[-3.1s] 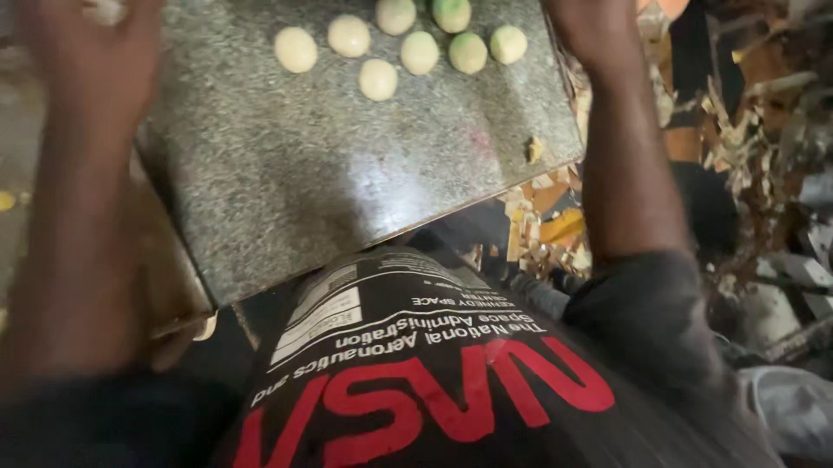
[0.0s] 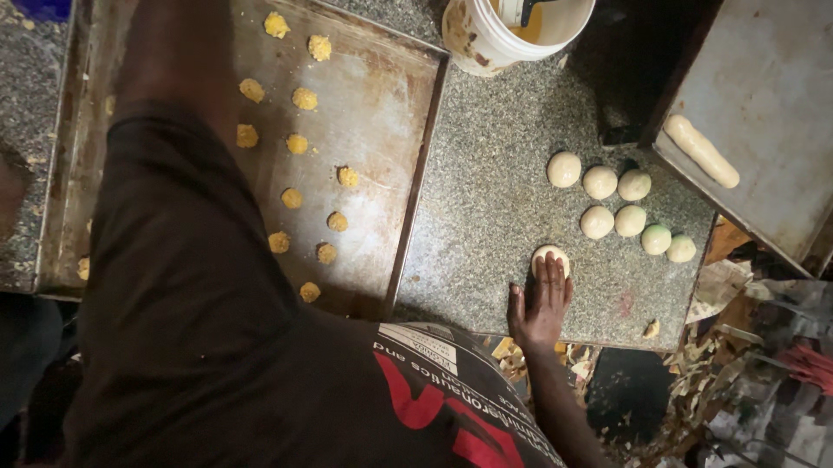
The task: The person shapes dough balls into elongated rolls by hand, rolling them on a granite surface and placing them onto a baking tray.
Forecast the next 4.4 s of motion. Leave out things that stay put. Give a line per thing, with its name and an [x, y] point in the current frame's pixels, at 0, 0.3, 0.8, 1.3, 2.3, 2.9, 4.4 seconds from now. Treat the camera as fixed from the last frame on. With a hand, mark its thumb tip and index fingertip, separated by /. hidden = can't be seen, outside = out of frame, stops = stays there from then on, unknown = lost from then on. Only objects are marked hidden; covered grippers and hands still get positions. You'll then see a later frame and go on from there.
pale dough piece: [551, 264] [552, 265] [553, 262] [559, 263] [552, 262] [553, 275] [497, 248]
left hand: [207, 0]/outside [200, 4]/outside [191, 2]/outside [187, 13]/outside [439, 312]/[433, 294] [454, 306]/[449, 292] [497, 259]/[494, 243]
right hand: [516, 286]/[540, 258] [517, 286]/[541, 258] [520, 284]/[544, 257] [523, 285]/[547, 257] [514, 277]/[544, 246] [550, 292]/[584, 255] [496, 249]/[517, 244]

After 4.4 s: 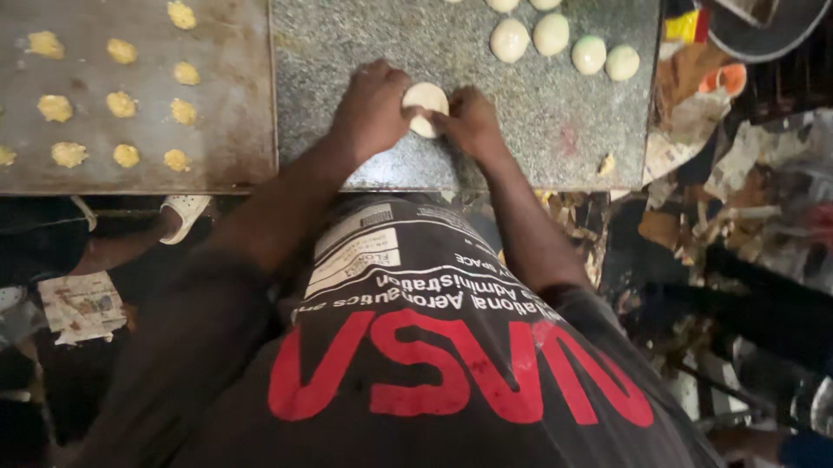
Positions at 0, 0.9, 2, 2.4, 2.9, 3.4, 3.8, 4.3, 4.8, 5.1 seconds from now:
pale dough piece: [424, 109] [409, 125] [416, 106] [415, 106] [411, 99] [408, 92] [403, 90] [406, 97] [413, 110] [414, 112]
left hand: [417, 110]/[405, 89] [396, 137]/[401, 119] [422, 159]/[418, 98] [391, 128]/[398, 76] [401, 166]/[404, 114] [402, 172]/[402, 112] [395, 160]/[400, 114] [400, 143]/[395, 84] stops
right hand: [429, 116]/[452, 108] [424, 138]/[427, 116] [423, 146]/[433, 86] [407, 143]/[416, 86] [417, 122]/[432, 56] [395, 174]/[407, 109] [400, 153]/[413, 91] [393, 152]/[402, 88] stops

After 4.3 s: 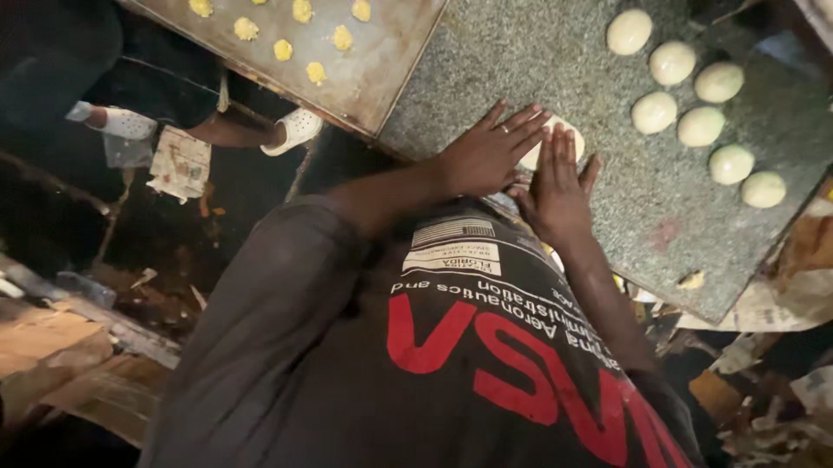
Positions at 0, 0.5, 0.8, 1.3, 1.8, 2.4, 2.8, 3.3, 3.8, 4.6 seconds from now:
pale dough piece: [549, 144] [549, 159] [550, 161] [543, 165] [546, 151] [549, 154] [553, 154] [547, 157] [550, 160] [541, 158]
left hand: [522, 182]/[546, 129] [523, 183]/[544, 134] [523, 184]/[546, 132] [524, 187]/[551, 132] [517, 194]/[541, 140] [504, 211]/[532, 164] [510, 199]/[533, 169] [545, 137]/[548, 134] [551, 144]/[558, 133] [536, 159]/[544, 136]
right hand: [512, 187]/[551, 135] [515, 188]/[553, 137] [509, 189]/[553, 136] [511, 190]/[555, 141] [550, 188]/[586, 141] [515, 218]/[552, 169] [548, 202]/[563, 176] [568, 146]/[567, 137] [570, 151]/[572, 147] [558, 153]/[559, 142]

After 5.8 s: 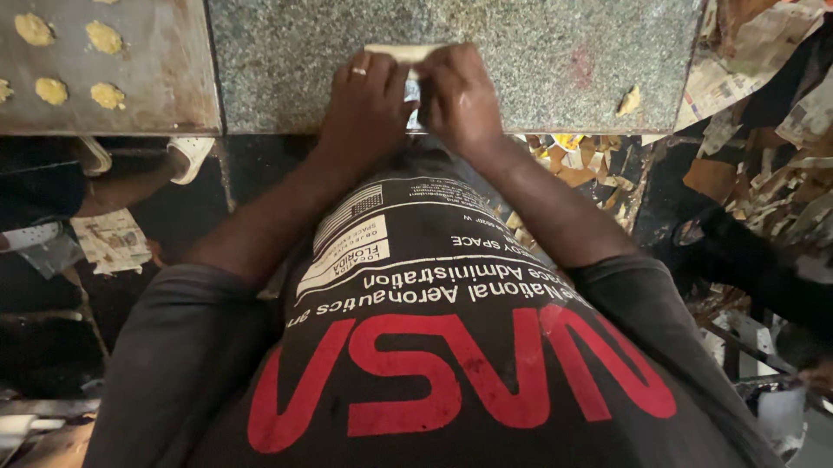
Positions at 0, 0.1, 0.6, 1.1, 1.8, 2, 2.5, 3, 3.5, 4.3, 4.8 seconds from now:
pale dough piece: [407, 56] [411, 52] [411, 52] [408, 56] [412, 53] [413, 17] [419, 5] outside [431, 21] [416, 37] [444, 57]
left hand: [416, 108]/[405, 66] [416, 107]/[405, 55] [415, 118]/[403, 64] [405, 113]/[401, 64] [414, 112]/[404, 63] [419, 77]/[409, 33] [419, 59]/outside [441, 11]/outside [444, 43]/outside [433, 71]/outside [440, 80]/[440, 9]
right hand: [427, 80]/[418, 64] [427, 78]/[420, 58] [422, 97]/[411, 66] [419, 101]/[411, 68] [427, 104]/[417, 60] [432, 76]/[422, 30] [415, 70]/[422, 9] [421, 9]/outside [423, 34]/outside [405, 56]/outside [436, 75]/[460, 9]

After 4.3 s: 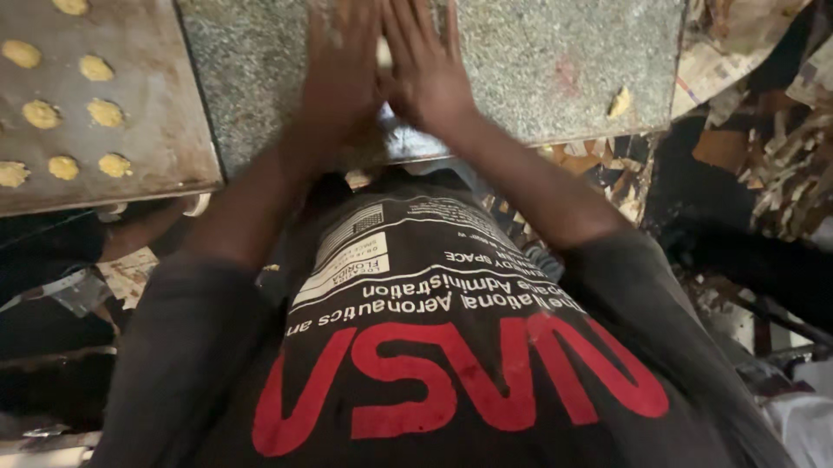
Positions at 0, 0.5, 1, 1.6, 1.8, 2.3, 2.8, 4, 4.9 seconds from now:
pale dough piece: [384, 53] [415, 68] [407, 67] [396, 47] [401, 54] [408, 61] [396, 89] [403, 79] [398, 80]
left hand: [404, 84]/[375, 15] [416, 90]/[404, 24] [414, 107]/[385, 30] [419, 88]/[386, 14] [419, 104]/[391, 23] [422, 110]/[391, 28] [353, 124]/[344, 81] [372, 124]/[365, 82] [357, 122]/[339, 68]
right hand: [376, 73]/outside [410, 87]/[423, 21] [408, 103]/[430, 40] [392, 72]/[407, 3] [392, 96]/[412, 23] [409, 103]/[431, 31] [451, 117]/[452, 82] [440, 111]/[446, 69] [457, 102]/[466, 61]

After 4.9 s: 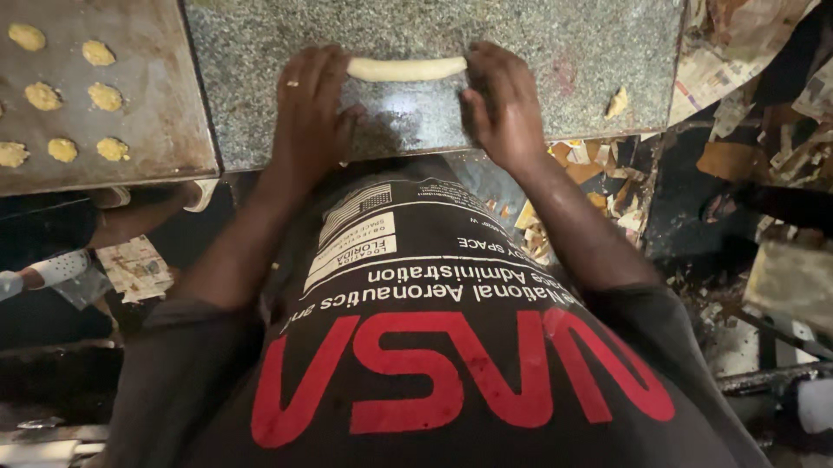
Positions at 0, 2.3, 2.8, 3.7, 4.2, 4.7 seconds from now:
pale dough piece: [406, 69] outside outside hidden hidden hidden
right hand: [464, 92]/[474, 50] outside outside outside outside outside

